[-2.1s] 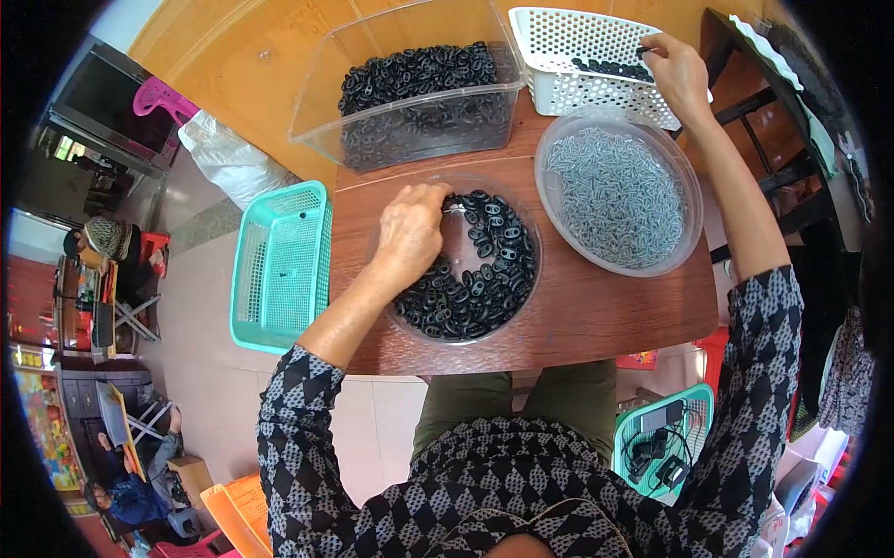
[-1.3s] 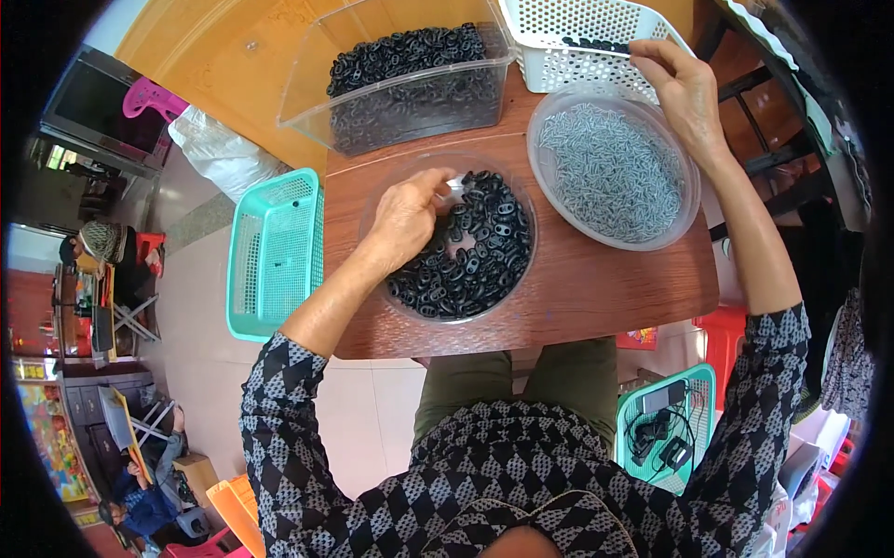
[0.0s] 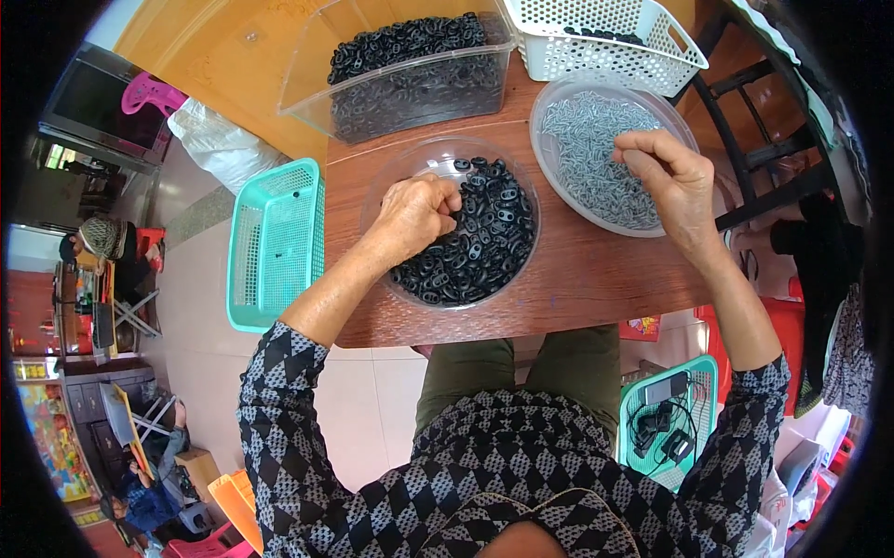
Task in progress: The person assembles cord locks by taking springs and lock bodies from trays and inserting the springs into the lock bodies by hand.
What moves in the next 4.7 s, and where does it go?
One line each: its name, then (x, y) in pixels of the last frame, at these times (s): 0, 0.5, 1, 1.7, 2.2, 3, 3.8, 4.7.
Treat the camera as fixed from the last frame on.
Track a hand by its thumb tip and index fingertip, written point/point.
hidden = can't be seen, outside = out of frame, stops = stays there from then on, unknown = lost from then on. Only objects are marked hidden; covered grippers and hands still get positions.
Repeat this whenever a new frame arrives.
black cord lock plunger: hidden hidden hidden hidden hidden hidden (450, 210) (472, 219)
left hand: (445, 232)/(447, 209) (445, 220)/(443, 201) (442, 216)/(443, 197) (437, 218)/(442, 202) (443, 210)/(442, 196) (441, 211)/(445, 202) (453, 219)/(447, 214) (473, 222)/(471, 220)
right hand: (629, 156)/(619, 142) (614, 175)/(607, 163) (605, 183)/(597, 171) (586, 194)/(581, 183) (537, 205)/(532, 193) (562, 188)/(556, 175) (545, 135)/(547, 133) (496, 248)/(505, 243)

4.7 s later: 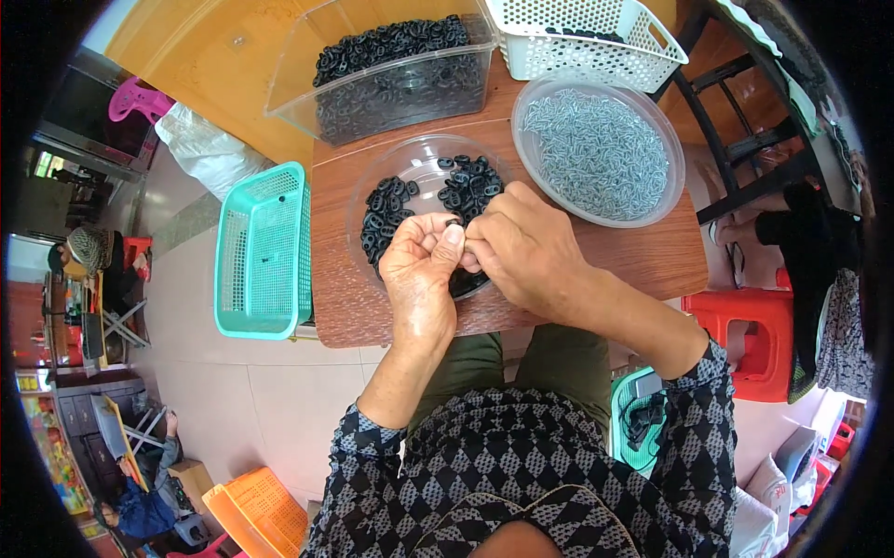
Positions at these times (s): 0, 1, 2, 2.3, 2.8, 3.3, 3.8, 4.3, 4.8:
black cord lock plunger: (454, 223) (458, 245) (457, 248) (459, 248) (456, 242) (448, 236) (450, 241) (448, 244) (425, 237)
small metal spring: hidden (469, 248) hidden hidden (462, 241) (458, 237) (451, 237) (443, 237) (436, 237)
left hand: (455, 226)/(453, 224) (455, 247)/(458, 245) (456, 252)/(457, 245) (460, 255)/(459, 245) (453, 247)/(455, 242) (443, 240)/(444, 236) (449, 246)/(447, 236) (451, 251)/(449, 240) (423, 244)/(421, 231)
right hand: (478, 251)/(487, 246) (480, 252)/(482, 255) (480, 249)/(478, 256) (479, 250)/(477, 257) (474, 246)/(480, 247) (472, 240)/(469, 243) (467, 247)/(471, 248) (465, 250)/(478, 251) (453, 231)/(454, 228)

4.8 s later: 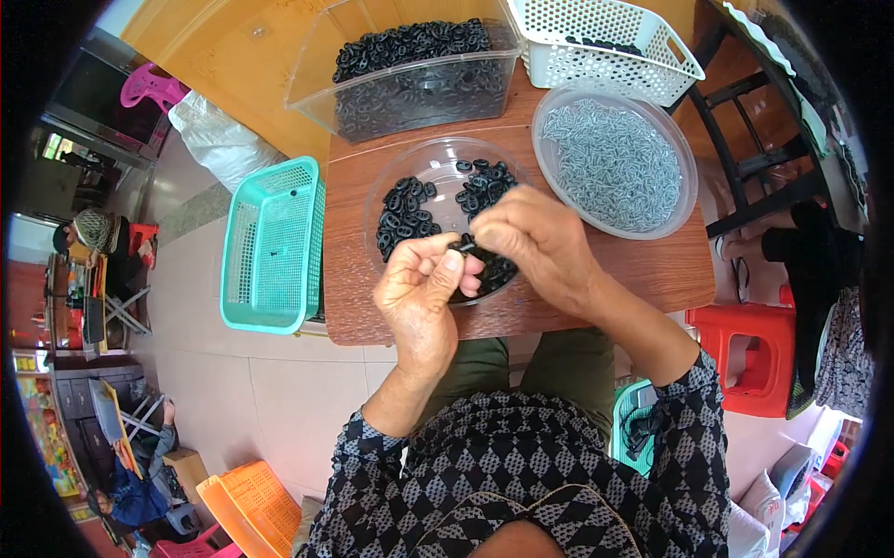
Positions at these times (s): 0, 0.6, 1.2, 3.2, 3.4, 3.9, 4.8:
black cord lock plunger: (455, 247) (402, 248) hidden (447, 263) (445, 264) (445, 265) (452, 257)
small metal spring: (467, 247) (412, 246) hidden (455, 257) (452, 258) (453, 258) hidden
black oval cord lock body: hidden hidden (461, 226) (458, 244) (457, 244) (457, 246) (453, 250)
left hand: (454, 254)/(452, 241) (401, 254)/(395, 241) unknown
right hand: (486, 243)/(485, 239) (433, 192)/(427, 181) (468, 233)/(454, 209) (467, 241)/(454, 231) (464, 242)/(452, 233) (465, 243)/(451, 235) (464, 249)/(452, 245)

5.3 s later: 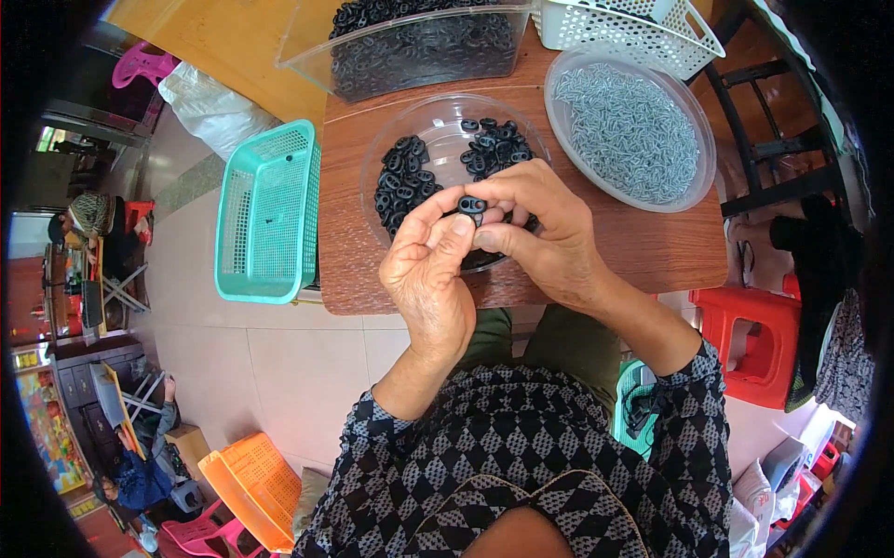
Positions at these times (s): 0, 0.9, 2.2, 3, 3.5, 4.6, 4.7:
black cord lock plunger: (468, 215) (478, 223) (480, 239) (479, 242) (497, 227) hidden hidden
black oval cord lock body: (472, 205) (481, 213) (483, 230) (480, 235) (503, 218) hidden hidden
left hand: (464, 220)/(451, 193) (474, 231)/(461, 198) (478, 251)/(461, 218) (473, 255)/(457, 227) (469, 226)/(467, 205) (443, 182)/(458, 160) (439, 185)/(453, 163)
right hand: (486, 235)/(475, 202) (497, 240)/(487, 205) (494, 252)/(488, 212) (491, 252)/(489, 223) (521, 225)/(516, 197) (655, 38)/(651, 25) (653, 45)/(648, 32)

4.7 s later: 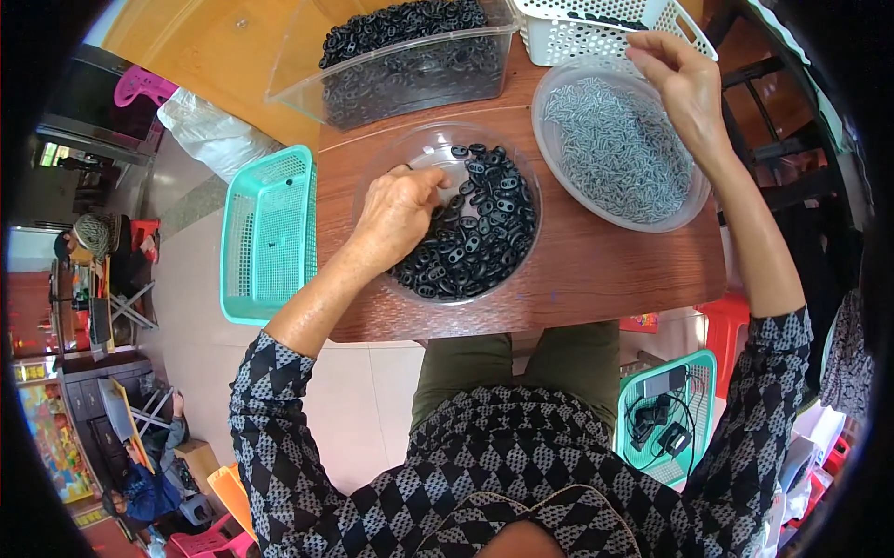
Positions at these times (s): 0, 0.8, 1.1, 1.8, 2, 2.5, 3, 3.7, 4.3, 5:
black cord lock plunger: hidden hidden hidden hidden hidden (478, 232) (472, 240) (479, 247) stops
left hand: (430, 211)/(443, 189) (466, 208)/(471, 189) (470, 203)/(466, 187) (456, 203)/(455, 186) (478, 221)/(471, 202) (478, 247)/(467, 229) (469, 245)/(469, 241) (474, 250)/(475, 246) (476, 256)/(479, 250) (475, 249)/(477, 243)
right hand: (637, 56)/(632, 43) (612, 143)/(606, 130) (603, 159)/(597, 149) (562, 206)/(554, 190) (506, 240)/(499, 230) (497, 242)/(492, 244) (508, 258)/(510, 257) (567, 120)/(571, 118) (568, 135)/(575, 134) (567, 139)/(574, 138)

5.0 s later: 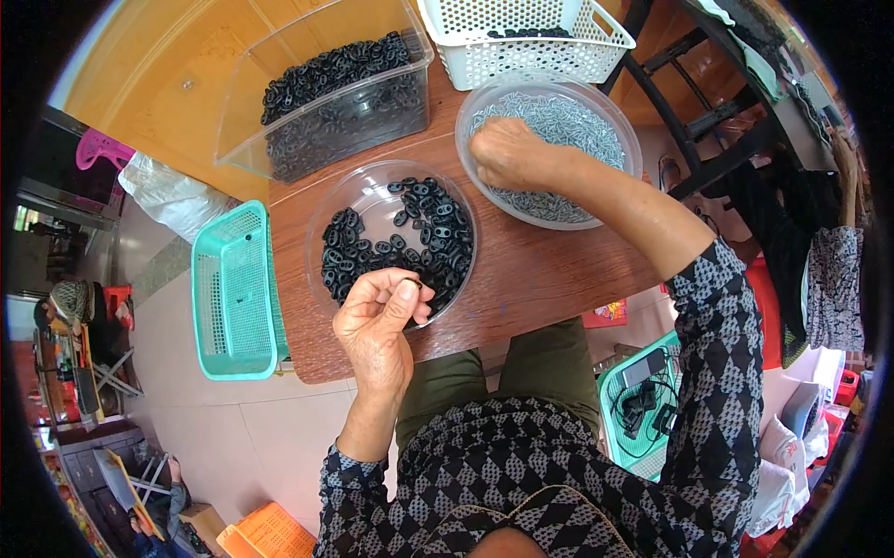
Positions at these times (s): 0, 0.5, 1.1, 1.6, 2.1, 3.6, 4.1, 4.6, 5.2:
black cord lock plunger: (412, 282) (411, 279) (402, 267) (403, 277) (407, 280) (410, 286) (395, 278) (398, 286) (359, 282)
small metal spring: hidden hidden (415, 256) (412, 276) (414, 275) (414, 283) (401, 277) (384, 276) (365, 276)
left hand: (407, 285)/(410, 279) (407, 283)/(408, 279) (393, 268)/(399, 262) (399, 284)/(400, 265) (406, 288)/(401, 268) (409, 289)/(403, 275) (391, 284)/(385, 268) (396, 293)/(396, 278) (359, 283)/(358, 265)
right hand: (489, 163)/(496, 160) (490, 158)/(496, 154) (430, 262)/(425, 257) (422, 272)/(418, 260) (423, 277)/(420, 266) (419, 284)/(419, 274) (414, 284)/(413, 275) (411, 289)/(415, 288) (496, 319)/(487, 304)

